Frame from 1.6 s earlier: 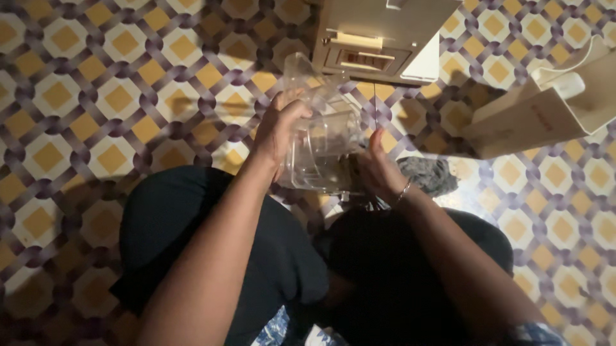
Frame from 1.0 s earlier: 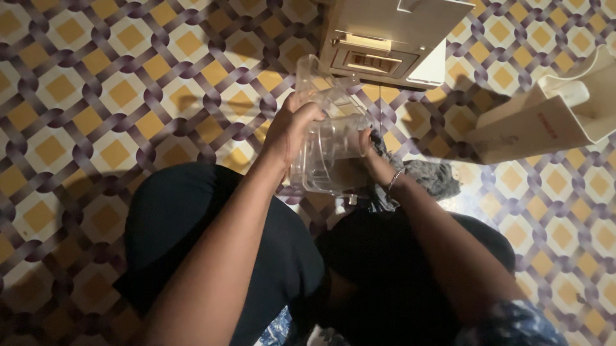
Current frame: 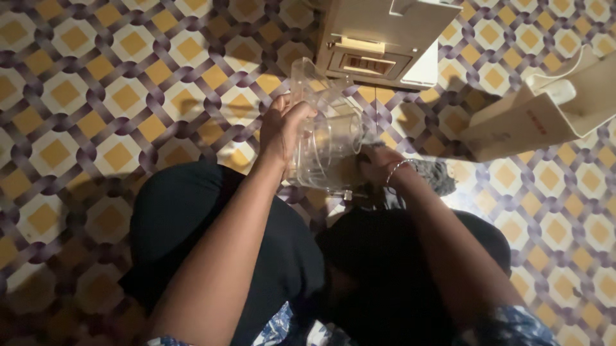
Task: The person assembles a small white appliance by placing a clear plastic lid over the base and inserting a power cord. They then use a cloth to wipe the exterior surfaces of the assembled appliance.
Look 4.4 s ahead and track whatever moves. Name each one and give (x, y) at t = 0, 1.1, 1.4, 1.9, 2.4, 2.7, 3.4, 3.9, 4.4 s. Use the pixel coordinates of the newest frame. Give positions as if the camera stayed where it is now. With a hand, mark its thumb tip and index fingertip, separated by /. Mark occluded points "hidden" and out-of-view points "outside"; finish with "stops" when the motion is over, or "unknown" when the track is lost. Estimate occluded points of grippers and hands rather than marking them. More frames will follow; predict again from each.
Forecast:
right hand: (359, 163)/(361, 157) (360, 155)/(360, 146) (362, 178)/(361, 174) (343, 168)/(341, 159) (338, 163)/(339, 160) (350, 161)/(356, 155) (351, 173)/(352, 167) (351, 162)/(352, 155) (351, 139)/(348, 135)

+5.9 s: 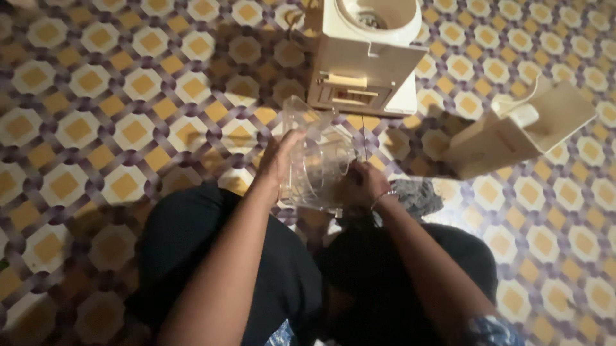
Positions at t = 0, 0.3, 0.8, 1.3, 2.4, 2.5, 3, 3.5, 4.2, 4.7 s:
clear plastic lid: (314, 159) (313, 159) (259, 94) (138, 132) (143, 146) (141, 145) (136, 143) stops
grey cloth: (399, 200) (401, 194) (419, 165) (423, 169) (420, 171) (420, 170) (417, 187) (421, 161) stops
white juicer base: (364, 77) (364, 77) (364, 77) (364, 77) (364, 77) (364, 77) (364, 77) (367, 45) (347, 23) (361, 31)
white juicer top housing with round bowl: (372, 21) (372, 21) (372, 21) (372, 21) (372, 21) (372, 21) (372, 21) outside outside outside
left hand: (302, 134)/(302, 138) (301, 134)/(304, 136) (199, 75)/(226, 77) (91, 147)/(104, 144) (93, 177)/(97, 179) (83, 175)/(89, 180) (231, 55)/(228, 59) (284, 59)/(270, 58) outside outside/(318, 16)
right hand: (348, 179)/(349, 167) (353, 194)/(350, 166) (440, 153)/(463, 142) (371, 175)/(381, 163) (366, 175)/(372, 162) (366, 175)/(374, 162) (367, 168)/(383, 160) (412, 85)/(415, 76) (374, 104)/(380, 96) (360, 114)/(379, 92)

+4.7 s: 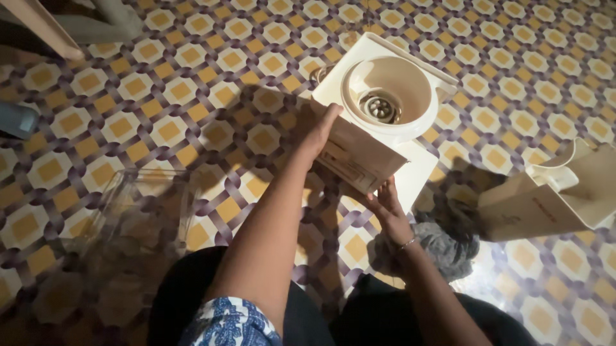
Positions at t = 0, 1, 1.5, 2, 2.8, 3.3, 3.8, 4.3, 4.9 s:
white juicer base: (371, 146) (339, 158) (343, 175) stops
white juicer top housing with round bowl: (385, 96) (342, 112) (343, 150) (343, 150) (333, 136) (328, 121) (313, 119) (319, 121) (334, 132)
cream plastic pulp container: (549, 195) (549, 195) (549, 195) (568, 191) (507, 151) (445, 150) (423, 146) (411, 149) (410, 152)
left hand: (342, 107)/(326, 112) (301, 147)/(295, 155) (340, 164)/(311, 137) (343, 166)/(324, 167) (356, 190)/(321, 159) (337, 178)/(329, 150) (321, 173)/(321, 148) (327, 179)/(325, 152) (341, 191)/(342, 160)
right hand: (372, 200)/(390, 175) (374, 193)/(371, 180) (477, 201)/(483, 182) (599, 202)/(586, 195) (554, 200)/(507, 175) (505, 190)/(456, 187) (471, 173)/(435, 168) (451, 178)/(429, 170) (455, 184)/(439, 174)

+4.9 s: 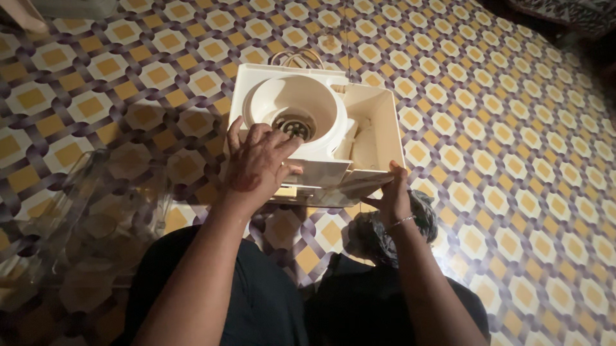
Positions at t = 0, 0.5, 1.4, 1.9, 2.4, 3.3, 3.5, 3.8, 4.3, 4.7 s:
cream plastic pulp container: (366, 141) (365, 137) (380, 132) stops
cream power cord: (296, 59) (296, 59) (296, 59) (296, 59) (296, 59) outside outside outside outside (389, 92)
left hand: (299, 170)/(300, 140) (297, 170)/(304, 148) (262, 105)/(255, 92) (233, 63)/(232, 58) (276, 96)/(289, 79) outside outside outside outside (345, 85)/(334, 75)
right hand: (404, 168)/(391, 162) (400, 167)/(389, 161) (303, 140)/(325, 103) (311, 140)/(327, 106) (321, 146)/(329, 105) (331, 139)/(347, 111) (327, 140)/(352, 106) (337, 138)/(369, 102) (448, 114)/(418, 102) (465, 103)/(440, 87)

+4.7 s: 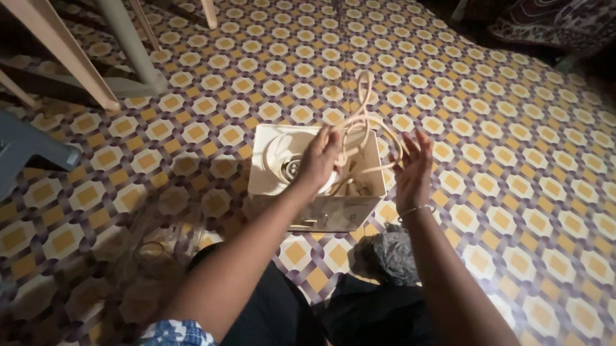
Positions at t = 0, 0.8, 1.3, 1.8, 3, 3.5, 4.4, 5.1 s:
cream power cord: (364, 139) (363, 147) (358, 155) (366, 143) (365, 155) (371, 168) (365, 165) (355, 170)
left hand: (336, 135)/(330, 127) (364, 194)/(358, 183) (355, 199)/(348, 198) (357, 175)/(356, 149) (357, 194)/(345, 190) (365, 191)/(368, 184) (366, 192)/(355, 188) (328, 183)/(328, 172)
right hand: (428, 143)/(413, 131) (368, 163)/(369, 163) (359, 138)/(362, 118) (363, 151)/(372, 159) (359, 178)/(364, 181) (352, 144)/(350, 122) (360, 158)/(361, 148) (344, 188)/(355, 160)

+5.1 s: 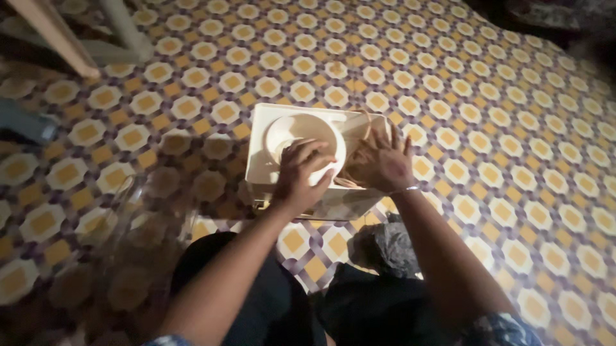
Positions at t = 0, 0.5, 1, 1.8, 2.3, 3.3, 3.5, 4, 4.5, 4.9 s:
clear plastic lid: (149, 235) (149, 235) (153, 223) (312, 124) (329, 139) (328, 137) (330, 136) (326, 139) stops
cream power cord: (361, 159) (368, 168) (367, 156) (368, 146) (368, 159) (361, 164) (363, 164) (360, 167) stops
left hand: (331, 172)/(331, 161) (136, 291)/(141, 239) (145, 271)/(131, 227) (237, 94)/(258, 101) (268, 96)/(294, 127) (285, 119)/(252, 97) (309, 173)/(297, 96) (288, 184)/(307, 137) (292, 185)/(308, 147) (290, 183)/(306, 148)
right hand: (347, 175)/(360, 143) (359, 182)/(369, 150) (362, 177)/(361, 158) (369, 163)/(367, 147) (358, 167)/(367, 137) (360, 172)/(369, 147) (358, 173)/(365, 150) (361, 168)/(367, 151) (362, 177)/(367, 155) (361, 169)/(368, 147)

